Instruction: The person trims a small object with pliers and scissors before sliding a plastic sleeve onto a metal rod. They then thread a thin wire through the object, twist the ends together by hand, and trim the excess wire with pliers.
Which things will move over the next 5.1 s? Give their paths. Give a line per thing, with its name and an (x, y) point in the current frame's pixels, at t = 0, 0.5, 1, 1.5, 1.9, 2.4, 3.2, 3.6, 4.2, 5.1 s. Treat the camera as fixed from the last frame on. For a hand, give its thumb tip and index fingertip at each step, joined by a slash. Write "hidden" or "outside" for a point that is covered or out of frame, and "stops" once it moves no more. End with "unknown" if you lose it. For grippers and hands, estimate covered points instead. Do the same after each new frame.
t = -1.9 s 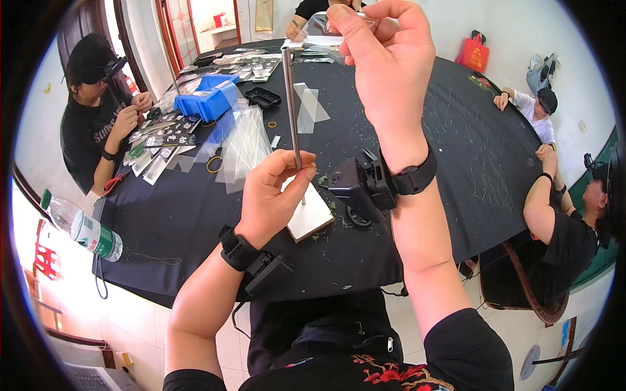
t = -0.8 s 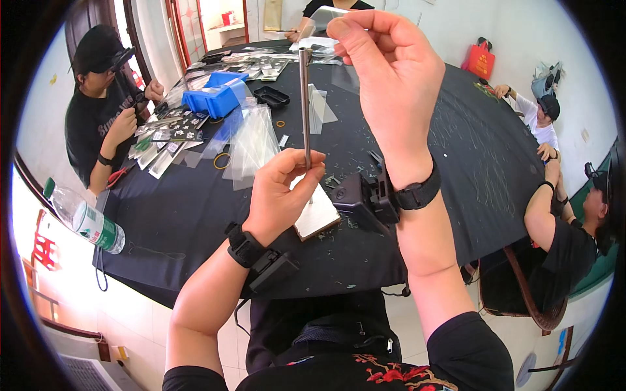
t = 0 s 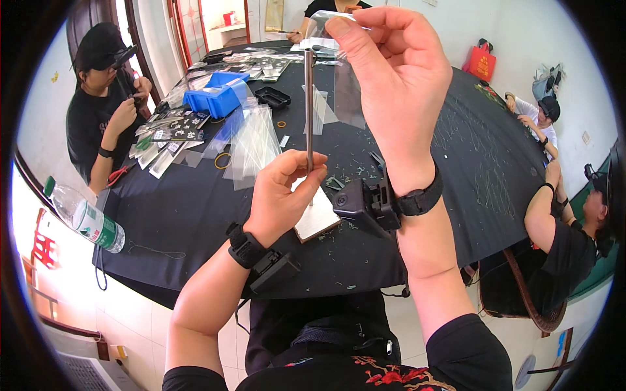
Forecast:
clear plastic sleeve: (337, 29) (333, 26) (329, 22) (335, 25) (335, 26) (326, 27) (324, 34) (314, 29) (304, 93) (302, 103)
right hand: (341, 25)/(360, 20) (339, 27)/(356, 25) (332, 38)/(343, 24) (350, 25)/(362, 17) (350, 27)/(362, 21) (345, 32)/(353, 25) (346, 43)/(353, 30) (347, 42)/(343, 27) (330, 126)/(314, 74) (330, 141)/(314, 119)

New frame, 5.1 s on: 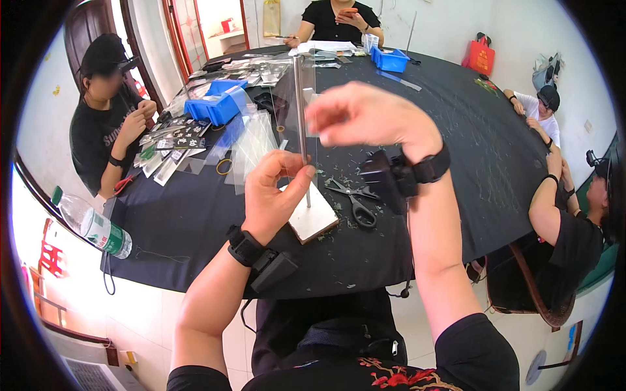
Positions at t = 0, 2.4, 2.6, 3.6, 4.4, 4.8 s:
clear plastic sleeve: (295, 108) (285, 259) (252, 215) (251, 163) (330, 142) (367, 129)
left hand: (308, 171)/(302, 166) (264, 226)/(265, 214) (237, 167)/(241, 169) (231, 68)/(228, 67) (314, 154)/(327, 131) (311, 163)/(321, 145)
right hand: (322, 143)/(306, 122) (275, 227)/(272, 218) (334, 178)/(333, 167) (330, 199)/(331, 194) (347, 136)/(334, 128) (377, 122)/(368, 113)

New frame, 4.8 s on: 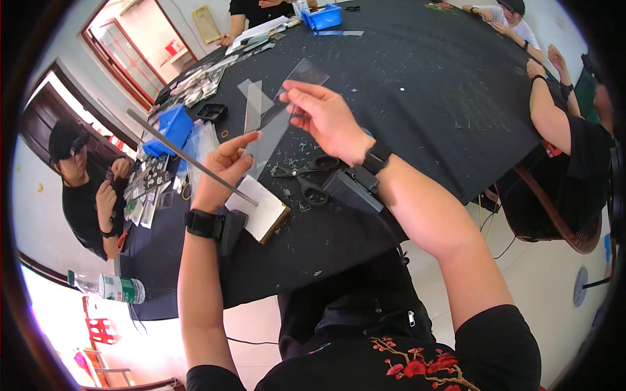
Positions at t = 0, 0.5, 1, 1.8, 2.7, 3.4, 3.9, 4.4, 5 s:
clear plastic sleeve: (289, 103) (302, 108) (268, 111) (258, 128) stops
left hand: (250, 160)/(256, 137) (238, 157)/(238, 147) (238, 164)/(240, 156) (227, 169)/(229, 162) (218, 176)/(221, 167) (215, 168)/(218, 161) (215, 171)/(218, 164) (218, 174)/(220, 169) (221, 175)/(224, 169)
right hand: (295, 92)/(286, 86) (306, 93)/(313, 91) (253, 87)/(263, 87) (466, 101)/(464, 96) (460, 121)/(465, 121) (461, 119)/(463, 117) (462, 113)/(464, 111) (459, 102)/(464, 102) (447, 119)/(451, 118)

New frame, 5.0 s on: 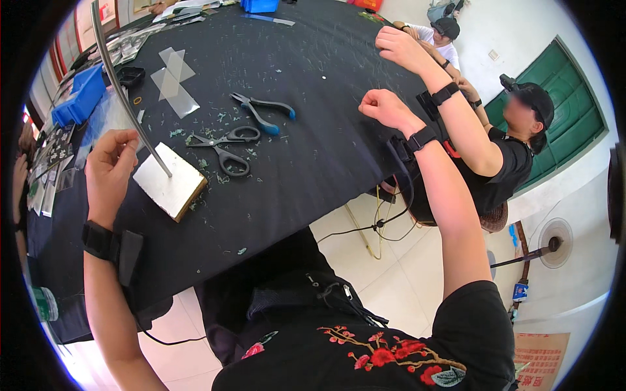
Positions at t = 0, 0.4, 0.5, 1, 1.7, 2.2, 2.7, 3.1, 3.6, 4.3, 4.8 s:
thin green wire loop: hidden hidden hidden (352, 104) (352, 105) (354, 105) (350, 108) hidden hidden hidden (43, 240)
left hand: (132, 143)/(135, 136) (130, 144)/(134, 138) (128, 144)/(132, 138) (128, 146)/(132, 139) (131, 146)/(135, 140) (132, 148)/(136, 142) (133, 148)/(137, 142) (148, 143)/(150, 134) (145, 135)/(150, 125) (90, 119)/(85, 104) (126, 306)/(105, 285)
right hand: (363, 110)/(367, 109) (389, 121)/(388, 116) (394, 119)/(393, 115) (380, 114)/(378, 111) (378, 111)/(377, 110) (383, 117)/(379, 117) (374, 127)/(374, 124) (382, 133)/(381, 129) (361, 97)/(360, 95) (286, 122)/(278, 116) unknown

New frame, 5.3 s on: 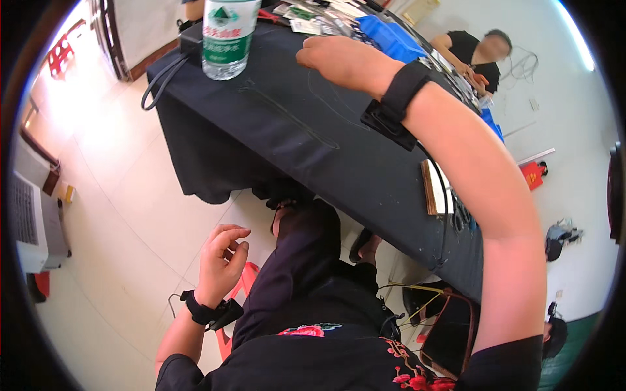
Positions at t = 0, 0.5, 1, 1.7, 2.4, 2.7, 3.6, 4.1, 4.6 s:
thin green wire loop: (331, 101) (310, 92) (303, 98) (308, 103) stops
left hand: (244, 246)/(247, 234) (249, 248)/(253, 237) (259, 258)/(263, 250) (281, 261)/(285, 254) (350, 195)/(367, 193) (352, 175)/(362, 171) (350, 179)/(359, 177) (400, 194)/(422, 183) (488, 259)/(483, 251)
right hand: (317, 63)/(310, 63) (297, 62)/(295, 59) (279, 75)/(282, 72) (358, 123)/(347, 117) (493, 252)/(493, 249) (499, 253)/(500, 254) (499, 251)/(497, 253) (506, 262)/(509, 260) (495, 258)/(503, 260)

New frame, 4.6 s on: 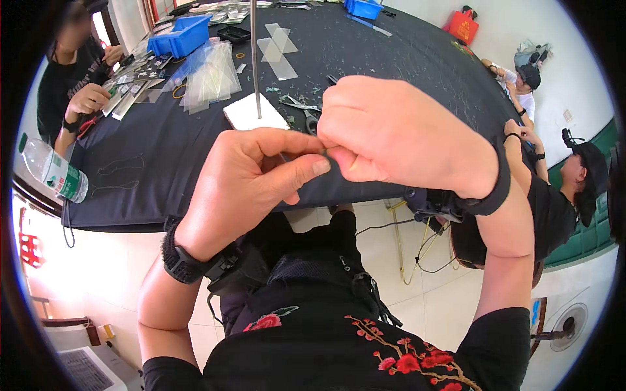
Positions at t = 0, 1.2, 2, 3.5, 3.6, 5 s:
thin green wire loop: (326, 154) (256, 128) (155, 120) hidden hidden hidden
left hand: (318, 159)/(317, 150) (257, 155)/(257, 140) (118, 196)/(113, 187) (94, 198)/(91, 190) (93, 198)/(91, 190) (89, 201)/(86, 194)
right hand: (347, 144)/(351, 141) (270, 127)/(259, 126) (126, 82)/(127, 85) (464, 136)/(461, 130) (469, 137)/(466, 129) (455, 137)/(454, 135)

